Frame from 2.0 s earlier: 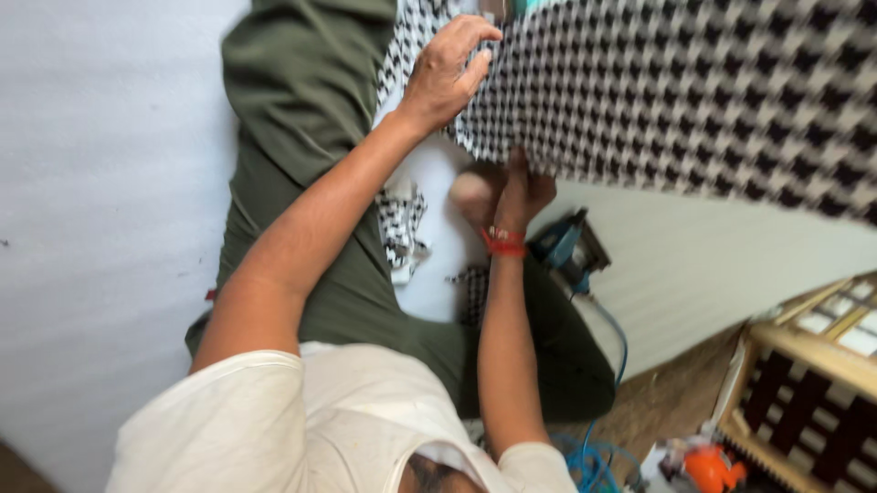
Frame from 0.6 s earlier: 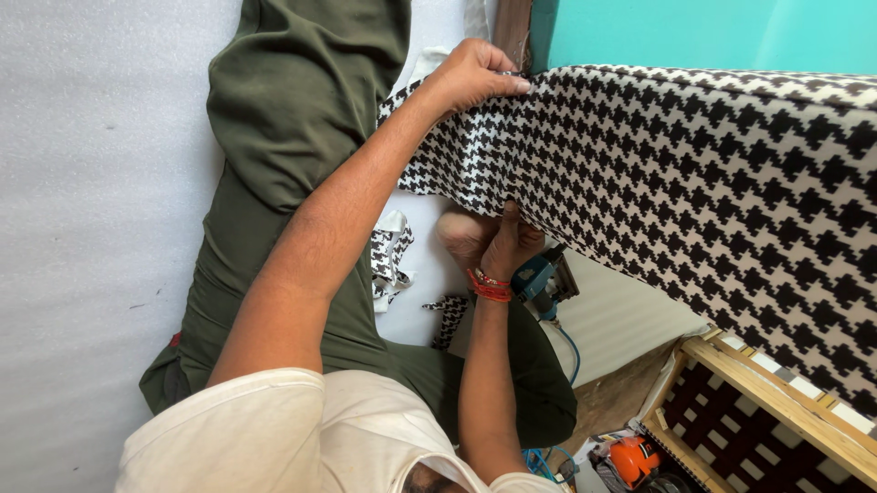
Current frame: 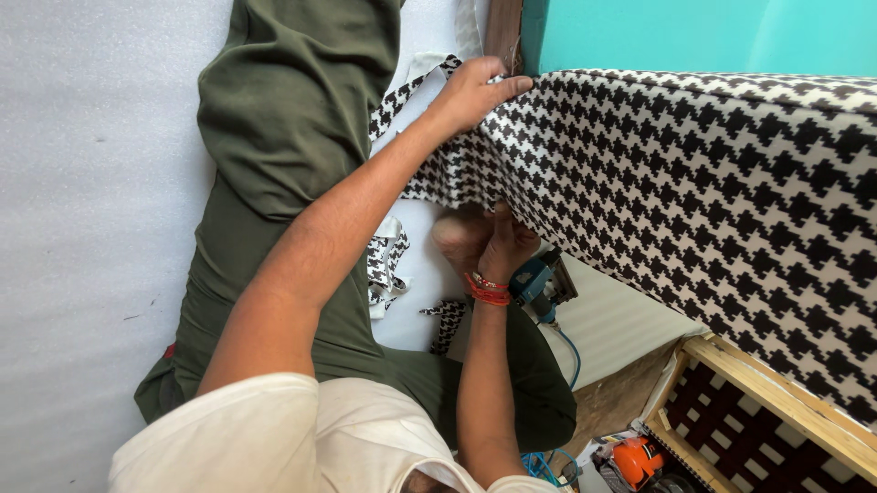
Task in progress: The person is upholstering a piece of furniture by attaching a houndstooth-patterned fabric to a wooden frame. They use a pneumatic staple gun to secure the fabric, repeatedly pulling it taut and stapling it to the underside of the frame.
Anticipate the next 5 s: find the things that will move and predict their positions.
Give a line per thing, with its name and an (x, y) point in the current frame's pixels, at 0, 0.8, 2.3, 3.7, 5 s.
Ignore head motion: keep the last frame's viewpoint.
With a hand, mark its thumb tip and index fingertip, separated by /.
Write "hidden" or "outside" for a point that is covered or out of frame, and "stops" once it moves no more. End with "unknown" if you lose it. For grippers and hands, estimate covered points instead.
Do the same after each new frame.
houndstooth upholstery fabric: (637, 178) (667, 213) (679, 207) (640, 213) (613, 210)
left hand: (543, 77)/(507, 89) (520, 97)/(494, 109) (659, 61)/(630, 91) (578, 188)/(577, 101) (495, 201)/(495, 181)
right hand: (502, 205)/(494, 228) (527, 231)/(529, 228) (509, 211)/(504, 229) (510, 204)/(502, 227) (512, 202)/(503, 201)

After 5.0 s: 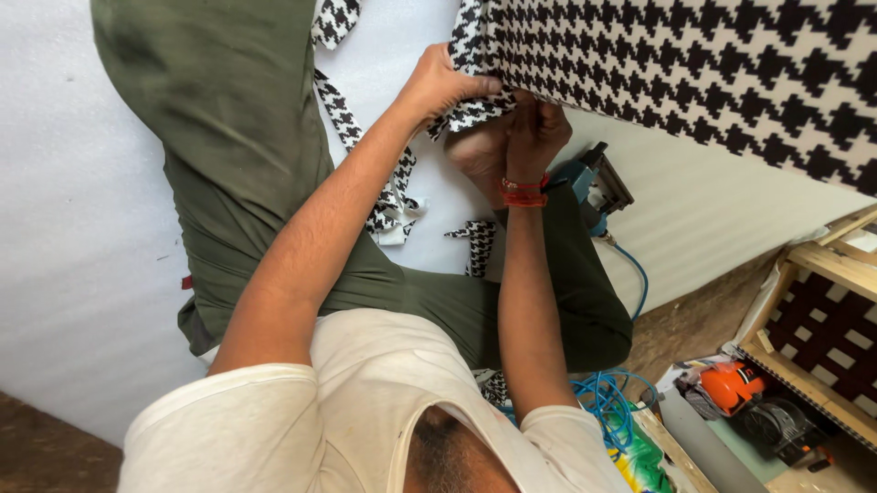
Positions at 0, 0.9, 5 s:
houndstooth upholstery fabric: (658, 66) (716, 66) (648, 38)
left hand: (505, 86)/(503, 63) (496, 68)/(488, 60) unknown
right hand: (528, 85)/(518, 86) (519, 84)/(522, 87) (517, 49)/(533, 64)

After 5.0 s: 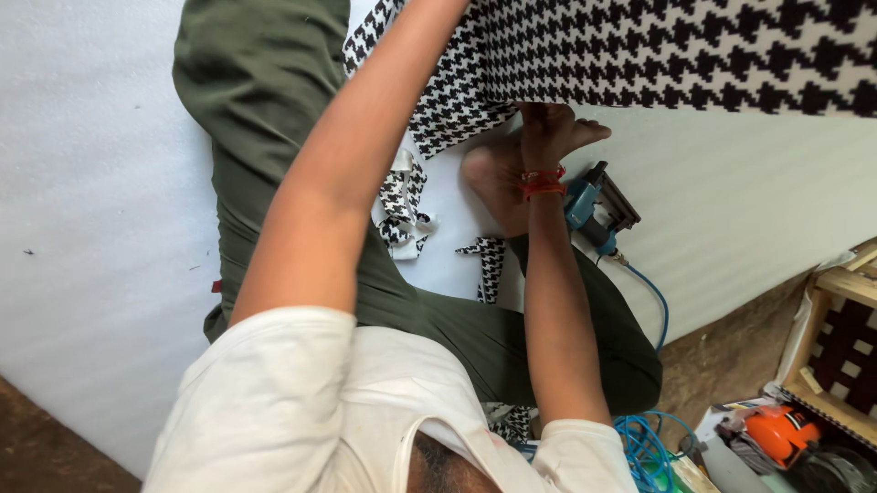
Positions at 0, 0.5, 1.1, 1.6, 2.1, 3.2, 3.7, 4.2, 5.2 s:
houndstooth upholstery fabric: (630, 55) (644, 52) (622, 82) (556, 72) (572, 75) (510, 79) (533, 66) (566, 83) (600, 79)
right hand: (517, 73)/(531, 86) (527, 79)/(589, 45) (555, 67)/(589, 70) (549, 83)/(594, 90) (526, 77)/(567, 93) (515, 74)/(529, 73) (519, 81)/(520, 87) (513, 92)/(517, 103) (519, 95)/(514, 102)

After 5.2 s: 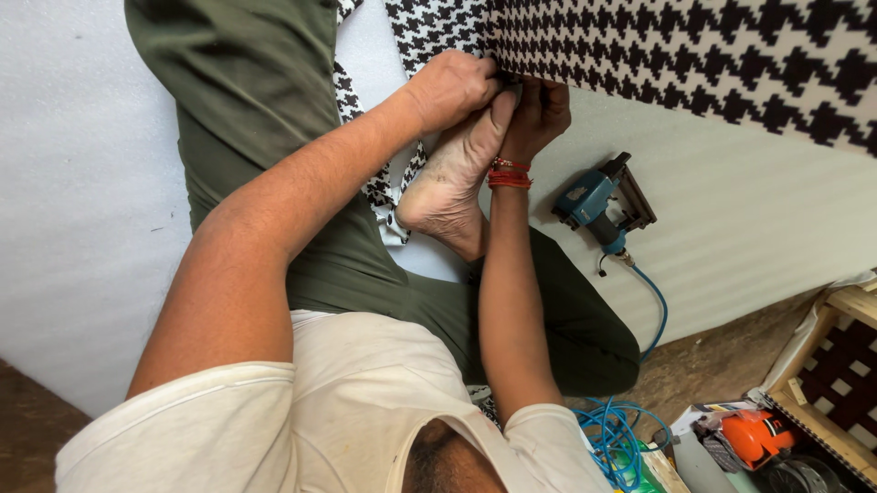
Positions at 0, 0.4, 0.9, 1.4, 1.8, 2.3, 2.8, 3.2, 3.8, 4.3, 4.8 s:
houndstooth upholstery fabric: (637, 52) (660, 41) (696, 14) (645, 6) (577, 42) (574, 46) (569, 45) (612, 41) (612, 45) (600, 42) (593, 51)
left hand: (490, 95)/(489, 90) (489, 91)/(487, 88) (506, 137)/(527, 115) (449, 145)/(448, 128) (509, 68)/outside (539, 60)/outside unknown
right hand: (538, 62)/(531, 70) (540, 60)/(531, 68) (537, 46)/(536, 63) (531, 26)/(529, 40) (529, 44)/(527, 53) (524, 48)/(519, 45) (526, 47)/(522, 46) (531, 51)/(527, 54) (523, 47)/(526, 47) (525, 46)/(532, 57) (525, 60)/(525, 75)

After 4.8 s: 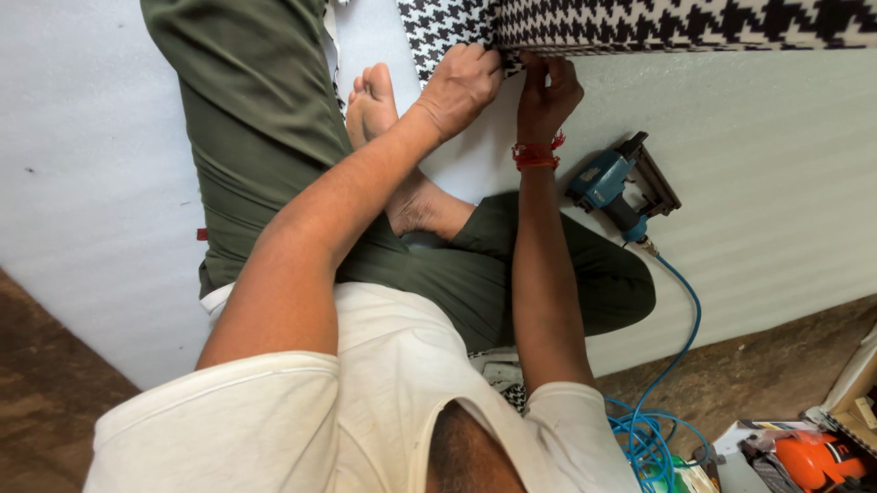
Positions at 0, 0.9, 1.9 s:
houndstooth upholstery fabric: (603, 25) (607, 10) (530, 28)
left hand: (491, 75)/(492, 80) (485, 67)/(490, 69) (498, 62)/(519, 43)
right hand: (534, 39)/(534, 53) (536, 25)/(531, 30) (529, 14)/(523, 14)

